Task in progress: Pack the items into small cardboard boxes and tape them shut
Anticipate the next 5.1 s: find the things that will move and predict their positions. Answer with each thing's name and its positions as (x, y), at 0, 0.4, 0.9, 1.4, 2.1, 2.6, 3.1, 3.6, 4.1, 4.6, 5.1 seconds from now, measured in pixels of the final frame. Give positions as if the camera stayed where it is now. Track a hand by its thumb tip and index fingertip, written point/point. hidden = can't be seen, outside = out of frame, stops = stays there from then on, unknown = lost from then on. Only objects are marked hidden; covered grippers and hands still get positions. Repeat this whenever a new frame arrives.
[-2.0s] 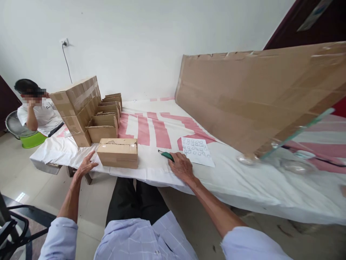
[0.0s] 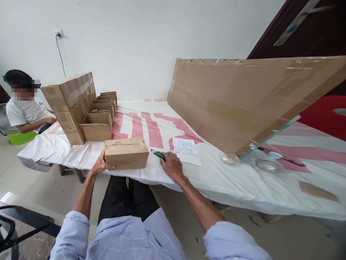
small cardboard box: (126, 153) (126, 154) (127, 154) (127, 154) (131, 155) (133, 155) (134, 155) (134, 155) (127, 156) (118, 156) (108, 155)
green utility knife: (159, 155) (160, 155) (160, 155) (160, 155) (160, 155) (161, 157) (162, 158) (162, 158) (168, 158) stops
left hand: (117, 167)/(112, 146) (116, 167)/(112, 146) (116, 168)/(112, 146) (117, 168)/(110, 145) (120, 171)/(106, 149) (124, 172)/(108, 153) (124, 173)/(110, 153) (124, 173)/(111, 152) (116, 173)/(106, 152) unknown
right hand: (162, 159)/(161, 154) (162, 159)/(161, 154) (162, 158)/(161, 154) (162, 158)/(161, 154) (162, 159)/(160, 154) (162, 159)/(161, 155) (162, 160)/(160, 156) (162, 160)/(161, 156) (152, 159)/(148, 155) (139, 161)/(134, 156) (139, 162)/(135, 154)

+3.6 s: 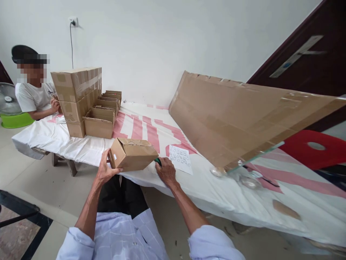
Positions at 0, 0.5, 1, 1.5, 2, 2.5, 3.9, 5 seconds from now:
small cardboard box: (132, 154) (126, 154) (118, 152) (110, 149) (120, 153) (126, 153) stops
green utility knife: (158, 160) (165, 161) stops
left hand: (122, 169)/(111, 148) (114, 168)/(106, 147) unknown
right hand: (158, 163)/(156, 159) (149, 160)/(146, 156) (141, 159)/(136, 154) (140, 161)/(137, 153) (140, 157)/(134, 155) (142, 158)/(138, 157) (126, 153)/(124, 155) (126, 152)/(123, 151)

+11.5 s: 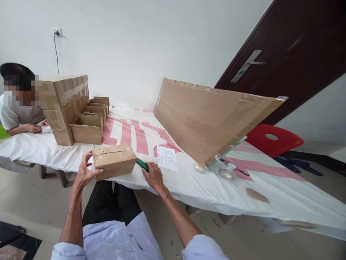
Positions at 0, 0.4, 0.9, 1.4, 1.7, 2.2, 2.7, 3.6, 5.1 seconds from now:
small cardboard box: (114, 161) (114, 162) (113, 165) stops
left hand: (102, 169)/(94, 154) (102, 169)/(95, 157) (101, 170)/(99, 158) (100, 171)/(99, 160) (99, 173)/(99, 162) (98, 174)/(96, 154) (100, 174)/(96, 154) (100, 179)/(96, 155) (100, 178)/(96, 154)
right hand: (144, 168)/(144, 165) (133, 160)/(131, 155) (131, 170)/(132, 162) (132, 172)/(133, 164) (137, 162)/(136, 161) (140, 163)/(137, 162) (138, 155)/(135, 154) (130, 150)/(129, 148) (135, 148)/(136, 153)

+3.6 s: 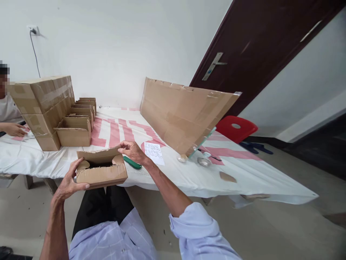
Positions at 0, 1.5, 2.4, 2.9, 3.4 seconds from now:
left hand: (89, 183)/(83, 159) (89, 182)/(83, 158) (81, 183)/(81, 159) (88, 185)/(82, 157) (87, 185)/(82, 158)
right hand: (117, 151)/(116, 149) (122, 148)/(123, 153) (122, 185)/(118, 188) (116, 178)/(116, 181) (114, 164)/(115, 165)

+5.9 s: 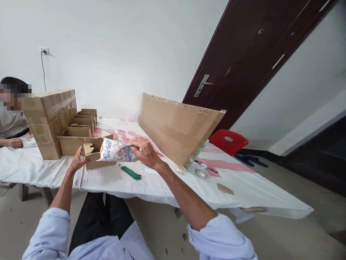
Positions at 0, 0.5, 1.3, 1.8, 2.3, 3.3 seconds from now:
colorful printed pouch: (118, 151) (107, 174) (106, 176) (107, 178) (107, 174) (107, 179)
left hand: (91, 160)/(86, 144) (98, 176)/(98, 172) (98, 177)/(94, 177) (96, 178)/(92, 183) (95, 173)/(89, 177) (95, 177)/(87, 179)
right hand: (130, 147)/(126, 150) (118, 168)/(117, 162) (121, 173)/(117, 177) unknown

